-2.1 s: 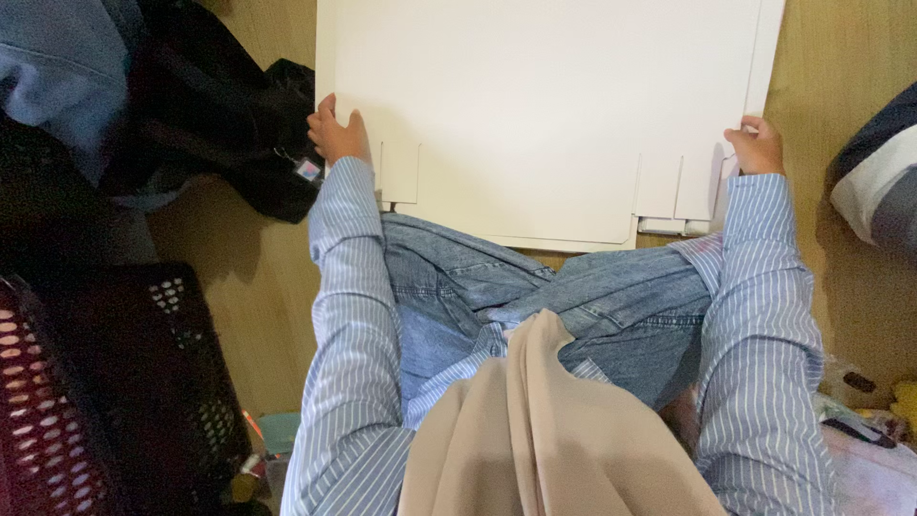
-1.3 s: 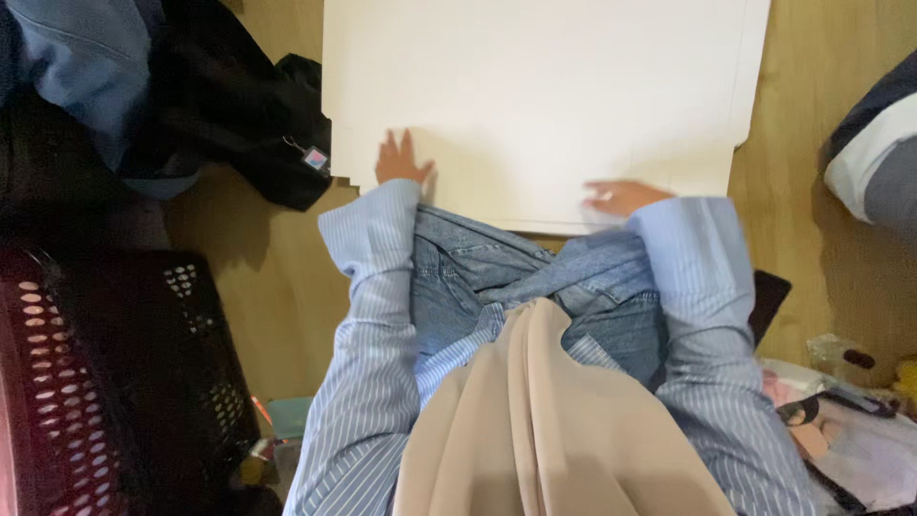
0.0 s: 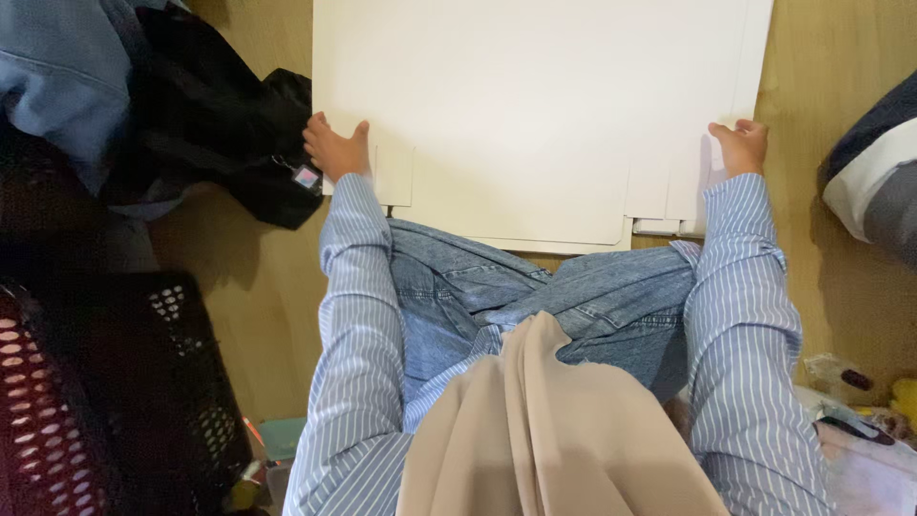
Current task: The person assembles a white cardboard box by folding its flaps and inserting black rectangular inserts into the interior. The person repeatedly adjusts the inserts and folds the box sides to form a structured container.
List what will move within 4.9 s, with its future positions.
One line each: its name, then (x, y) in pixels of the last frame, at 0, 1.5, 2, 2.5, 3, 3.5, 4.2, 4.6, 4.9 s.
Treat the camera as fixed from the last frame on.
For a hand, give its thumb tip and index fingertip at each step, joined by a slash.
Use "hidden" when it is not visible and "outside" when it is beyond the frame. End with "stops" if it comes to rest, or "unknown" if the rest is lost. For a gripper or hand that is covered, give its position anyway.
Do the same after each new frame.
black and white cardboard box blank: (533, 89) (532, 91) (527, 93) (527, 88) (520, 83) (527, 87) (533, 80) (527, 78) (522, 106)
left hand: (367, 127)/(323, 117) (357, 122)/(339, 85) (410, 126)/(402, 78) (483, 142)/(490, 108) (452, 117)/(440, 83) (462, 130)/(449, 90) (463, 136)/(449, 94) (459, 116)/(445, 73) (459, 95)/(434, 57)
right hand: (707, 122)/(743, 117) (702, 105)/(736, 79) (653, 95)/(669, 66) (564, 122)/(579, 82) (569, 140)/(561, 107) (570, 84)/(610, 43) outside (597, 101)/(628, 69) (593, 130)/(623, 96)

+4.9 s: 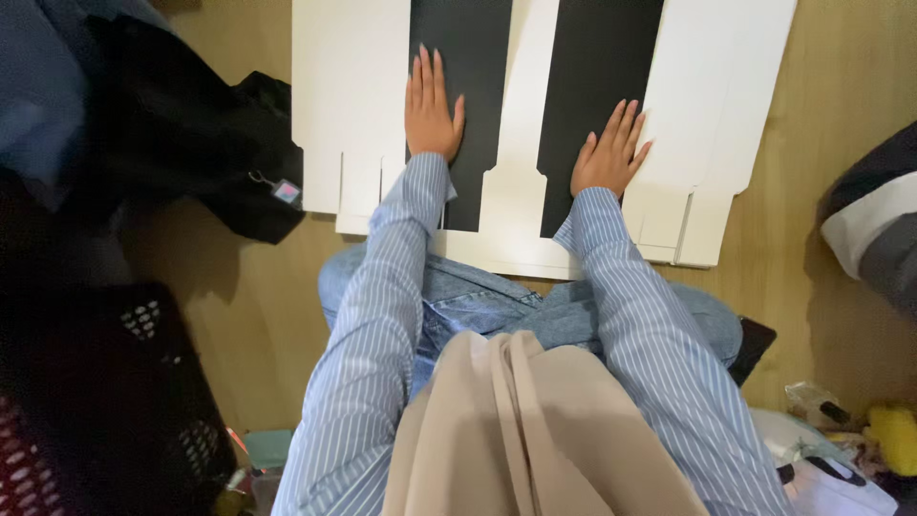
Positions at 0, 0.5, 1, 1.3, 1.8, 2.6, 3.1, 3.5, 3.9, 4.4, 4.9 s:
black and white cardboard box blank: (523, 107) (492, 119) (521, 93) (518, 91) (565, 106) (501, 122) (505, 115) (506, 117) (504, 122) stops
left hand: (459, 95)/(434, 55) outside (437, 95)/(413, 66) (417, 81)/(421, 77) (404, 85)/(391, 65) (499, 215)/(505, 179) (472, 218)/(498, 135) (473, 211)/(495, 128) (474, 215)/(490, 140) (475, 204)/(490, 179) (471, 208)/(490, 184)
right hand: (594, 135)/(624, 102) (563, 153)/(590, 119) (589, 122)/(620, 87) (596, 119)/(620, 93) (743, 111)/(770, 79) (533, 216)/(531, 140) (520, 220)/(502, 138) (517, 218)/(498, 138) (518, 220)/(496, 150) (519, 221)/(505, 191) (532, 212)/(514, 190)

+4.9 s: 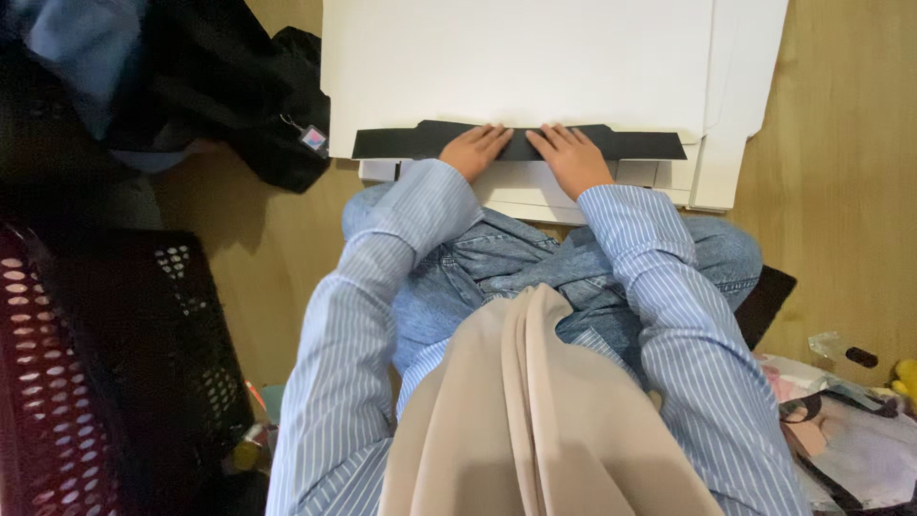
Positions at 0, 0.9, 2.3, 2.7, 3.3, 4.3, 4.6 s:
black and white cardboard box blank: (527, 64) (537, 65) (540, 73) stops
left hand: (489, 155)/(509, 128) (431, 189)/(455, 132) (513, 178)/(521, 156) (524, 162)/(523, 163) stops
right hand: (553, 154)/(534, 132) (601, 175)/(599, 138) (541, 188)/(544, 147) (549, 163)/(546, 161) (571, 167)/(560, 159) (586, 159)/(582, 159) (612, 166)/(604, 143)

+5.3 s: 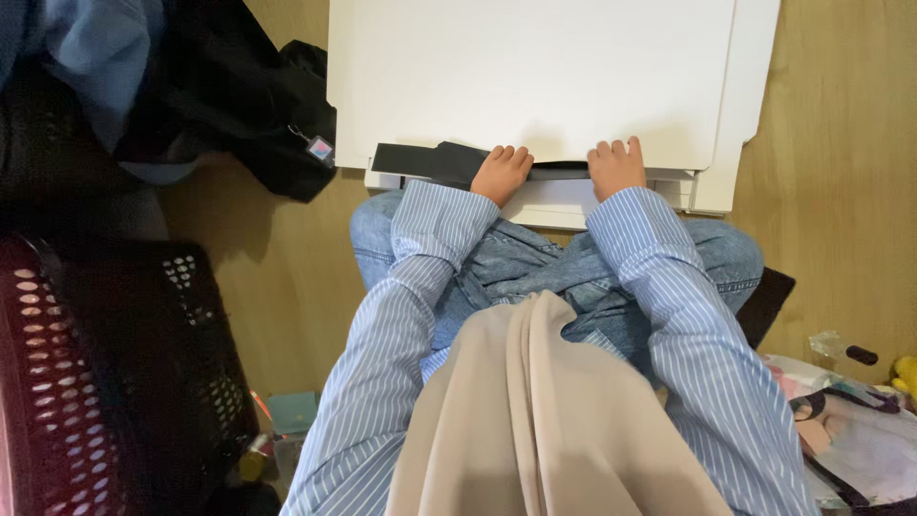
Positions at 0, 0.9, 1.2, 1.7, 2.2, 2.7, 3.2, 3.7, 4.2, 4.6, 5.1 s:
black and white cardboard box blank: (542, 75) (544, 72) (541, 72) (546, 73) (555, 75) (552, 76) (555, 77) (547, 82) (547, 76) (543, 75) (547, 97)
left hand: (518, 170)/(521, 163) (511, 166)/(514, 154) (493, 158)/(496, 149) (488, 162)/(489, 160) (487, 156)/(487, 155) (476, 155)/(475, 155) (467, 158)/(465, 154) (457, 179)/(427, 168) (435, 154)/(436, 151) (402, 139)/(420, 135) (427, 177)/(426, 177)
right hand: (599, 170)/(594, 160) (535, 168)/(530, 159) (528, 167)/(523, 163) (523, 169)/(516, 164) (517, 165)/(514, 162) (515, 167)/(511, 161) (517, 179)/(510, 162) (631, 176)/(655, 164) (655, 147)/(676, 152) (702, 152)/(691, 132) (706, 168)/(712, 163)

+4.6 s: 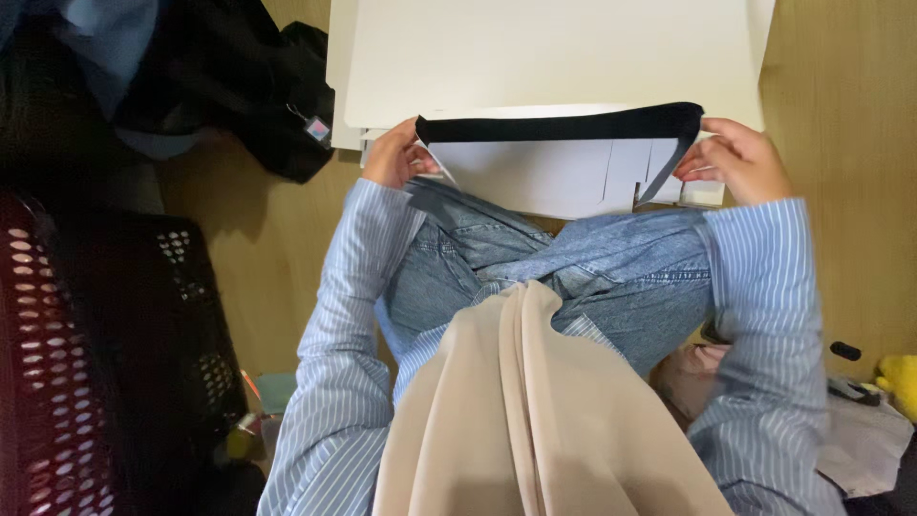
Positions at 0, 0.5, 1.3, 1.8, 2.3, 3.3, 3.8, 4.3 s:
black and white cardboard box blank: (552, 64) (555, 86) (551, 96) (557, 101) (567, 124) (601, 131) (577, 135) (558, 158)
left hand: (410, 124)/(428, 123) (434, 161)/(432, 161) (421, 156)/(423, 164) (386, 161)/(343, 136) (427, 161)/(380, 93) (450, 193)/(438, 196) (426, 192)/(416, 184) (414, 228)/(402, 225)
right hand: (706, 145)/(696, 126) (710, 161)/(715, 156) (710, 164)/(713, 186) (737, 191)/(749, 196) (786, 220)/(790, 225) (762, 202)/(807, 181) (718, 218)/(725, 249) (660, 277)/(671, 279)

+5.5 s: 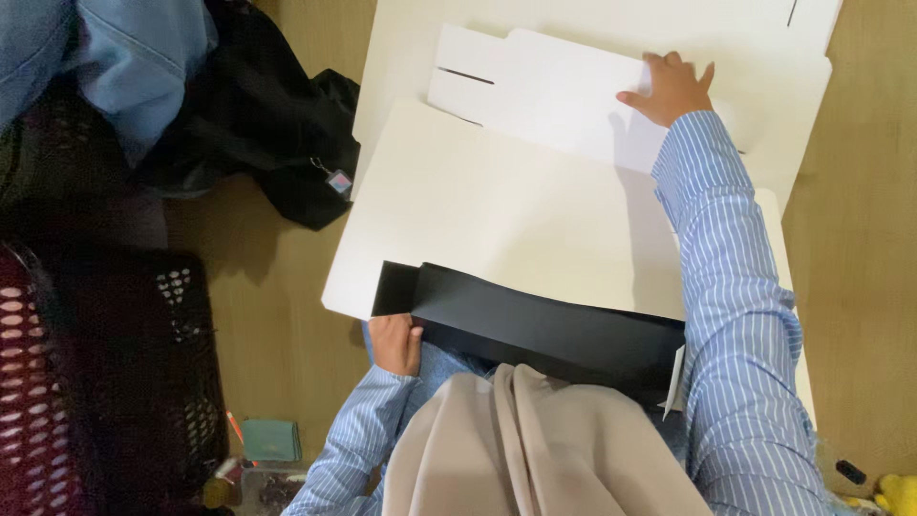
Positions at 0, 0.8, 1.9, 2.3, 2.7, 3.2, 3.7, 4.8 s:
black and white cardboard box blank: (559, 229) (699, 190) (574, 164) (570, 140) (579, 135) (574, 138) (573, 142) (565, 151)
left hand: (420, 324)/(413, 324) (408, 319)/(401, 305) (473, 327)/(488, 308) (526, 222)/(561, 175) (526, 215)/(566, 145) (517, 221)/(567, 145) (521, 221)/(555, 150) (468, 218)/(488, 193)
right hand: (619, 97)/(649, 56) (813, 170)/(820, 149) (548, 281)/(541, 267) (578, 255)/(583, 206) (555, 230)/(563, 154) (559, 238)/(561, 155) (562, 238)/(552, 169) (598, 249)/(597, 232)

